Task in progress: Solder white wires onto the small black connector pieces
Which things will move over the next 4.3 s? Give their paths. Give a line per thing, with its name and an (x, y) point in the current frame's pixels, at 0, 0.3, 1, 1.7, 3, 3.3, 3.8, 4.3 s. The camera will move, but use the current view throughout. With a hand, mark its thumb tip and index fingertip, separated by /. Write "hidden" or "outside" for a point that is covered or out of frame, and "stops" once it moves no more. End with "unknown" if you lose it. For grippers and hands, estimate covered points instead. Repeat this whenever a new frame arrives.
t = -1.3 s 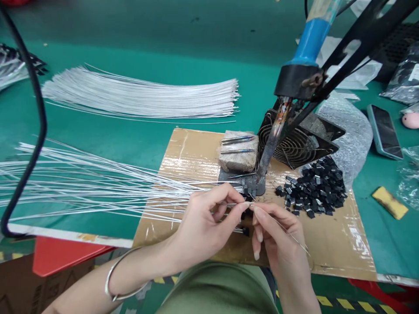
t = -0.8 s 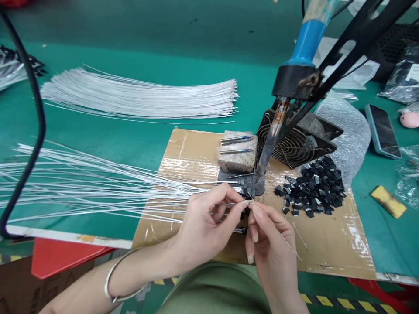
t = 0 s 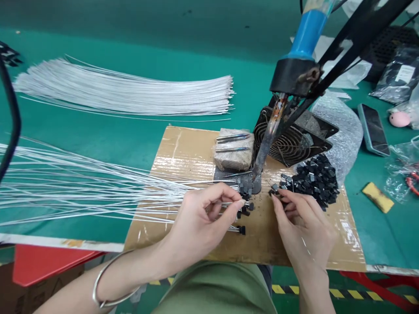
pair of white wires: (227, 203) (226, 203) (225, 202) (224, 204) (224, 186) (226, 184) (229, 178) (229, 178)
small black connector: (273, 192) (273, 191) (271, 204) (246, 205) (247, 188) (249, 184) (252, 179) (251, 179)
thin silver solder wire: (304, 244) (295, 244) (304, 236) (283, 232) (287, 231) (290, 226) (293, 221) (293, 221)
left hand: (237, 201)/(238, 207) (237, 201)/(240, 207) (239, 200)/(238, 206) (243, 203)/(241, 212) (247, 184)/(243, 193) (248, 180)/(245, 188) (249, 176)/(246, 182) (248, 176)/(246, 182)
right hand: (276, 195)/(275, 191) (274, 194)/(272, 192) (273, 198)/(269, 200) (252, 201)/(248, 203) (266, 203)/(268, 218) (270, 198)/(270, 214) (274, 193)/(274, 211) (277, 194)/(275, 212)

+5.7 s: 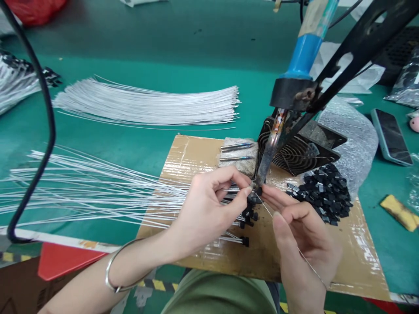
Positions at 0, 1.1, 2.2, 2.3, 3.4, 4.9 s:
right hand: (275, 210)/(276, 228) (271, 212)/(273, 227) (271, 211)/(273, 226) (271, 210)/(273, 226) (269, 213)/(272, 227) (267, 211)/(269, 223)

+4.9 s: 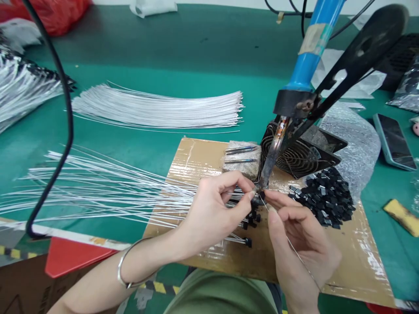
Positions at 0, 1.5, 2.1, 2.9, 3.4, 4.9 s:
pair of white wires: (236, 193) (236, 192) (228, 196) (189, 64) (195, 68) (195, 68)
small black connector: (257, 195) (256, 194) (246, 198) (256, 44) (261, 50) (261, 50)
thin silver solder wire: (291, 243) (291, 243) (299, 245) (353, 268) (340, 233) (277, 259)
left hand: (253, 192)/(252, 199) (253, 192)/(250, 198) (240, 196)/(239, 205) (218, 78)/(217, 76) (197, 132)/(201, 129) (195, 208)/(189, 217)
right hand: (270, 211)/(272, 223) (269, 210)/(271, 222) (280, 212)/(282, 225) (321, 229)/(319, 232) (331, 217)/(338, 218) (241, 230)/(249, 249)

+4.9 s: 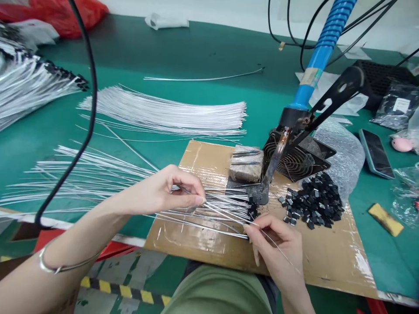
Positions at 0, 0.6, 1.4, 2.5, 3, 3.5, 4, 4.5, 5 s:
thin silver solder wire: (278, 248) (281, 247) (292, 240) (293, 239) (292, 238) (300, 235) (302, 239) (287, 235) (296, 237)
pair of white wires: (209, 206) (196, 192) (236, 206) stops
left hand: (206, 202)/(199, 210) (246, 220)/(249, 230) (255, 210)/(246, 217) (253, 211)/(246, 221) (249, 209)/(246, 220) (250, 207)/(245, 217) (253, 203)/(246, 212) (251, 205)/(246, 214) (248, 207)/(245, 217)
right hand: (246, 223)/(253, 241) (253, 220)/(253, 240) (272, 212)/(260, 212) (263, 214)/(256, 217) (263, 212)/(257, 214) (263, 210)/(256, 212) (267, 209)/(256, 208) (262, 211)/(257, 211) (261, 209)/(258, 216)

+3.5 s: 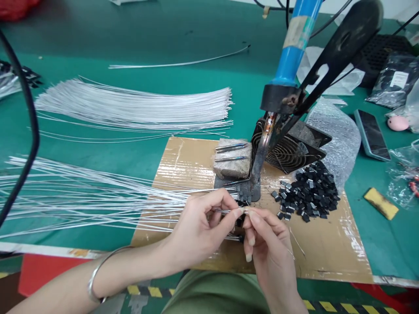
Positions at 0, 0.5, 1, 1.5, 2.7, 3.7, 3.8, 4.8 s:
thin silver solder wire: (293, 237) (295, 242) (279, 239) (289, 240) (336, 272) (330, 252) (320, 245) (289, 237)
pair of white wires: (225, 211) (224, 208) (225, 208) (225, 210) (223, 207) (219, 203) (218, 203) (225, 205)
small black connector: hidden hidden hidden hidden (292, 215) (287, 211) (281, 210) (247, 205)
left hand: (238, 208)/(234, 220) (241, 205)/(235, 214) (239, 206)/(235, 215) (236, 209)/(233, 220) (238, 207)/(239, 211) (235, 200)/(235, 208) (234, 201)/(233, 209) (246, 206)/(241, 215)
right hand: (251, 212)/(245, 214) (256, 210)/(245, 209) (251, 212)/(246, 212) (250, 211)/(247, 218) (295, 219)/(292, 218) (288, 214)/(291, 212) (280, 211)/(282, 207) (257, 205)/(248, 203)

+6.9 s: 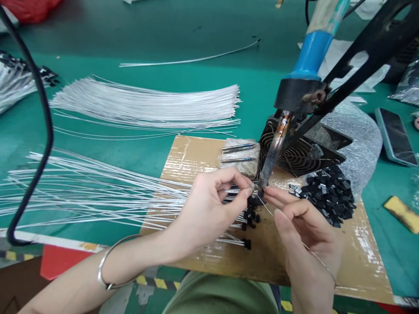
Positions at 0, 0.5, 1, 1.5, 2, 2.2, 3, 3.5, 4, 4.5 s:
thin silver solder wire: (302, 242) (303, 244) (302, 243) (302, 244) (300, 243) (300, 243) (299, 247) (298, 248) (297, 248) (294, 251)
right hand: (275, 207)/(279, 226) (276, 209)/(280, 229) (276, 209)/(280, 228) (275, 209)/(279, 226) (274, 210)/(279, 228) (274, 209)/(277, 227) (271, 212)/(275, 228) (271, 211)/(274, 226) (269, 210)/(273, 226) (268, 213)/(270, 227)

